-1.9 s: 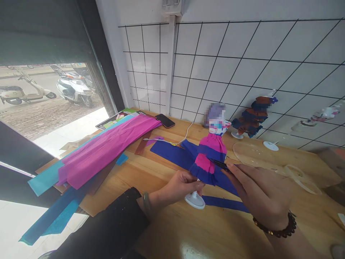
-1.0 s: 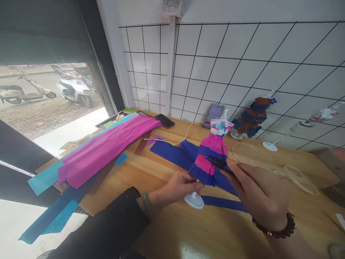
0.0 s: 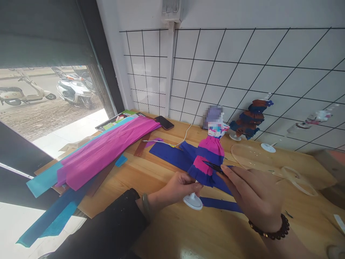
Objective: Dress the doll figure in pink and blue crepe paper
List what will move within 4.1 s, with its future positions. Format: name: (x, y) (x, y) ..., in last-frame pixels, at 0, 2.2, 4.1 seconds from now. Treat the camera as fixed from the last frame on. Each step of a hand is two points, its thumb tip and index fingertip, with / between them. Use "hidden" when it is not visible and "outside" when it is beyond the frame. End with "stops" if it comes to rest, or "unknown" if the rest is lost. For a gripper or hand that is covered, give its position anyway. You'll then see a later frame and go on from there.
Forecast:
doll figure in pink and blue paper dress: (209, 155) (197, 141) hidden
left hand: (204, 186)/(198, 197) (187, 166)/(188, 175) (178, 152)/(185, 166)
right hand: (225, 174)/(223, 168) (209, 140)/(205, 139) unknown

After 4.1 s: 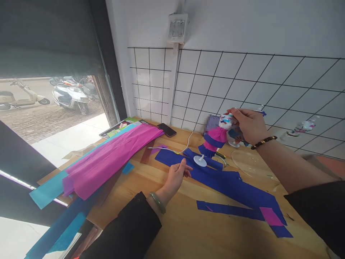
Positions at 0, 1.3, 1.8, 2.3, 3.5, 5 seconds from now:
left hand: (186, 159)/(192, 172) (183, 159)/(195, 177) (181, 157)/(194, 170) (182, 156)/(192, 169) (239, 245)/(236, 195) (218, 205)/(215, 191)

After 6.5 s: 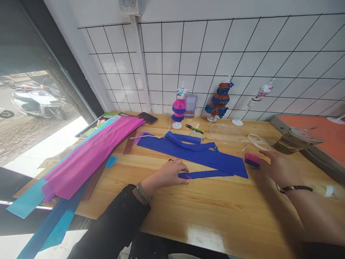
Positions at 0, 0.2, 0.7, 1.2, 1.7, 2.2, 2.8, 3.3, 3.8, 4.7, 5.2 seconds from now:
narrow dark blue crepe paper strip: (206, 174) (206, 174) (196, 174) (194, 159) (190, 162) (190, 164) (190, 159) (190, 158) (190, 159) (189, 160) (188, 162)
left hand: (188, 185)/(189, 174) (189, 179)/(188, 175) (187, 169)/(185, 171) (180, 160)/(182, 159) (185, 157)/(183, 155) (180, 155)/(180, 153) (178, 153)/(177, 150) (175, 154)/(175, 153) (174, 153)/(173, 153) (172, 152)/(173, 153) (171, 151)/(173, 154)

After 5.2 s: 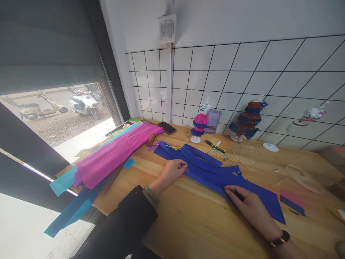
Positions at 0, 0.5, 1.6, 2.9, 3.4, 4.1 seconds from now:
doll figure in pink and blue paper dress: (201, 122) (201, 122) (201, 122) (208, 137) (212, 151) (210, 158)
narrow dark blue crepe paper strip: (205, 181) (205, 187) (205, 195) stops
left hand: (187, 165)/(188, 168) (187, 164)/(187, 167) (183, 155)/(185, 165) (182, 153)/(186, 159) (197, 167)/(199, 183) (200, 177)/(192, 180)
right hand: (226, 191)/(224, 192) (223, 195)/(220, 197) (230, 143)/(229, 143) (217, 113)/(216, 114) (223, 132)/(220, 126) (218, 142)/(215, 129)

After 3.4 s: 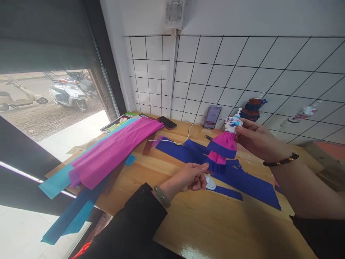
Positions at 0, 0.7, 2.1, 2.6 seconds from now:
doll figure in pink and blue paper dress: (224, 147) (220, 154) (222, 161) (221, 161)
left hand: (208, 163)/(208, 178) (209, 172)/(200, 176) (210, 179)/(202, 178) (210, 179)/(202, 179)
right hand: (235, 127)/(230, 122) (231, 138)/(225, 124) (233, 177)/(234, 161) (216, 187)/(221, 174)

